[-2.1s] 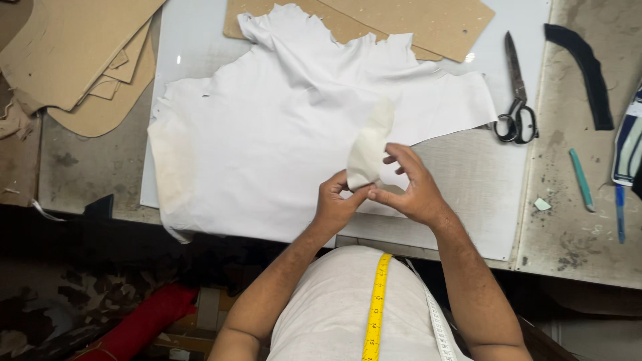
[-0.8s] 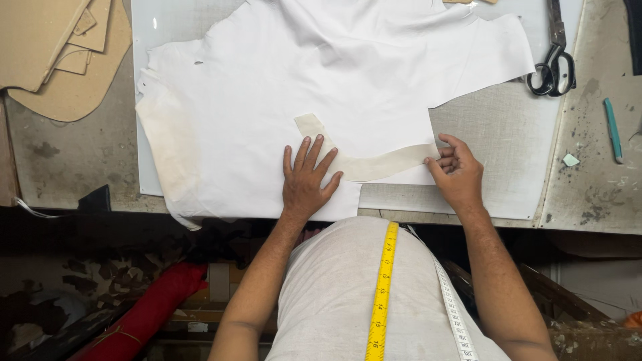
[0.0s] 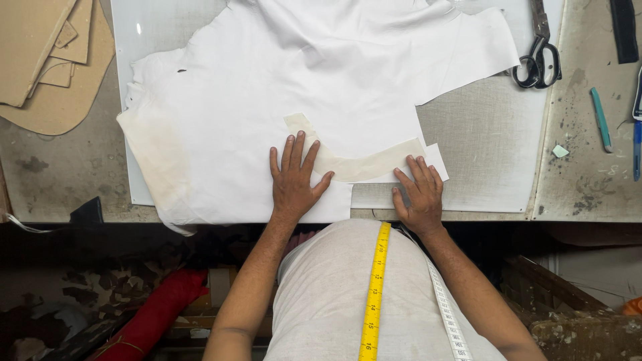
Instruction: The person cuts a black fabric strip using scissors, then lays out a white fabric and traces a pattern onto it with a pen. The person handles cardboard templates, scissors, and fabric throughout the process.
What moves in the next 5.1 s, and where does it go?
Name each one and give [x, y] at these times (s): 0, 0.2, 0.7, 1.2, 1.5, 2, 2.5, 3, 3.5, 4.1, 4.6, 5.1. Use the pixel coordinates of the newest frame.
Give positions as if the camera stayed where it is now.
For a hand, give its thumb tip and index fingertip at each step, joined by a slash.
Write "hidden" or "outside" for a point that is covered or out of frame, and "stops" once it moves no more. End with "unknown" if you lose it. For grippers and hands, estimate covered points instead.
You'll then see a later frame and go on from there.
left hand: [331, 175]/[316, 144] [333, 175]/[315, 143] [335, 178]/[316, 146] [332, 179]/[309, 148] [333, 179]/[311, 147] [332, 180]/[310, 148] [333, 176]/[313, 142] [334, 178]/[312, 145] [334, 178]/[308, 147] [337, 184]/[306, 150] [341, 182]/[312, 147] [344, 185]/[313, 149]
right hand: [396, 188]/[396, 172] [396, 188]/[397, 170] [397, 191]/[401, 171] [394, 192]/[397, 172] [395, 193]/[399, 173] [518, 160]/[522, 150] [599, 156]/[602, 142] [581, 154]/[588, 141] [479, 179]/[480, 166] [401, 200]/[401, 175] [405, 200]/[407, 175] [428, 192]/[430, 177]

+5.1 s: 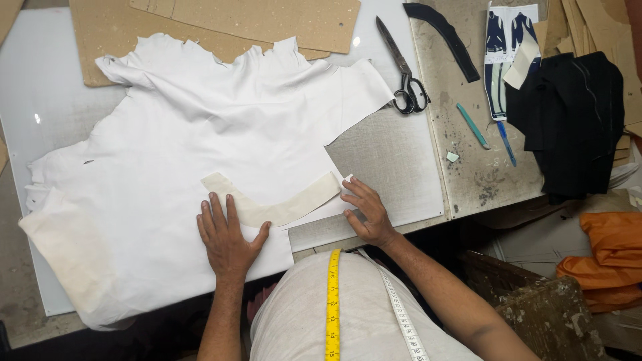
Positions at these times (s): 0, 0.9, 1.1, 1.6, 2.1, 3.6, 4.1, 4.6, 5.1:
teal utility knife: [472, 125] [472, 125] [472, 125] [472, 125] [471, 126] [267, 220] [274, 213] [331, 189] [308, 211]
left hand: [267, 224]/[228, 197] [270, 222]/[230, 195] [270, 220]/[229, 193] [270, 220]/[228, 192] [265, 222]/[223, 194] [256, 234]/[213, 199] stops
right hand: [345, 212]/[342, 198] [457, 162]/[463, 151] [459, 158]/[463, 149] [472, 147]/[474, 138] [487, 133]/[483, 123] [300, 212]/[294, 200] [305, 204]/[299, 200] [349, 183]/[349, 171] [321, 208]/[324, 195]

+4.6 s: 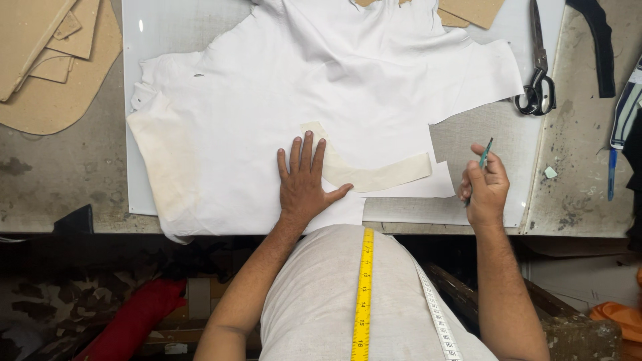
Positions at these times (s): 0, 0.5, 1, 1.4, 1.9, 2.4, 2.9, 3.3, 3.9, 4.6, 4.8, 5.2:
teal utility knife: [481, 163] [431, 180] [430, 181] [434, 178] [361, 131] [325, 119] [320, 118] [340, 114] [344, 117] [340, 128] [340, 129] [348, 138]
right hand: [467, 162]/[467, 150] [420, 180]/[425, 168] [420, 181]/[424, 168] [426, 180]/[435, 161] [360, 139]/[352, 118] [326, 121]/[315, 112] [331, 121]/[317, 112] [353, 117]/[338, 109] [354, 122]/[343, 110] [345, 132]/[339, 118] [345, 135]/[339, 119] [354, 143]/[347, 128]

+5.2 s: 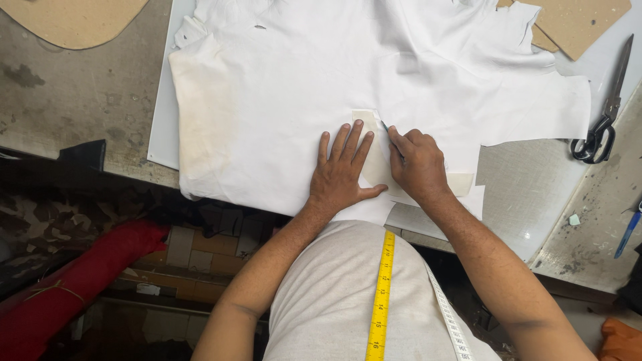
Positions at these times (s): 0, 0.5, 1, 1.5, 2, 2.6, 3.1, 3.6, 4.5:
teal utility knife: [393, 141] [394, 144] [388, 155] [396, 170] [405, 174] [419, 176] [436, 172] [449, 168] [511, 164]
right hand: [394, 147]/[392, 130] [390, 152]/[392, 136] [382, 157]/[385, 142] [394, 174]/[393, 159] [408, 179]/[403, 166] [429, 183]/[422, 172] [453, 177]/[441, 170] [464, 173]/[453, 166] [521, 167]/[519, 162]

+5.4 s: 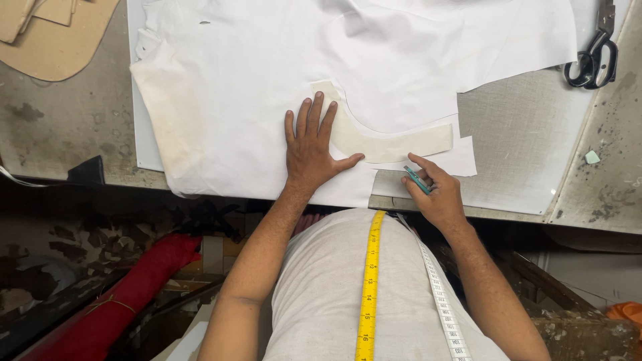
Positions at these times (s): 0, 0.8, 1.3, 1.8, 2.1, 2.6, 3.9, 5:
teal utility knife: [418, 180] [418, 164] [401, 175] [398, 176] [394, 177] [354, 178] [352, 186] [344, 161]
left hand: [362, 159]/[333, 104] [356, 163]/[329, 108] [351, 146]/[328, 105] [350, 123]/[388, 137] [348, 133]/[388, 143] [356, 137]/[379, 143] [353, 146]/[370, 139] [356, 142]/[381, 139]
right hand: [404, 181]/[409, 159] [405, 173]/[411, 151] [387, 176]/[389, 159] [387, 177]/[388, 160] [387, 177]/[393, 156] [353, 184]/[353, 164] [355, 191]/[352, 158] [356, 169]/[353, 161]

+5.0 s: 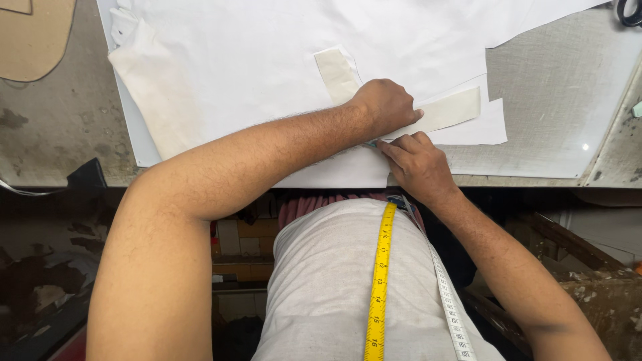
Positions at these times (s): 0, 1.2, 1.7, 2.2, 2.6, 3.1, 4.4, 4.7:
teal utility knife: [373, 145] [417, 142] [443, 139] [429, 141] [429, 141] [462, 126] [501, 127] [487, 121]
left hand: [384, 122]/[412, 116] [374, 122]/[408, 113] [376, 121]/[411, 110] [373, 124]/[411, 112] [372, 123]/[412, 111] [368, 124]/[415, 111] [384, 124]/[436, 115] [384, 130]/[432, 114]
right hand: [386, 153]/[382, 144] [437, 145]/[426, 140] [462, 143]/[451, 135] [456, 140]/[434, 136] [455, 142]/[435, 136] [492, 127]/[469, 122] [496, 133]/[501, 110] [479, 125]/[485, 106]

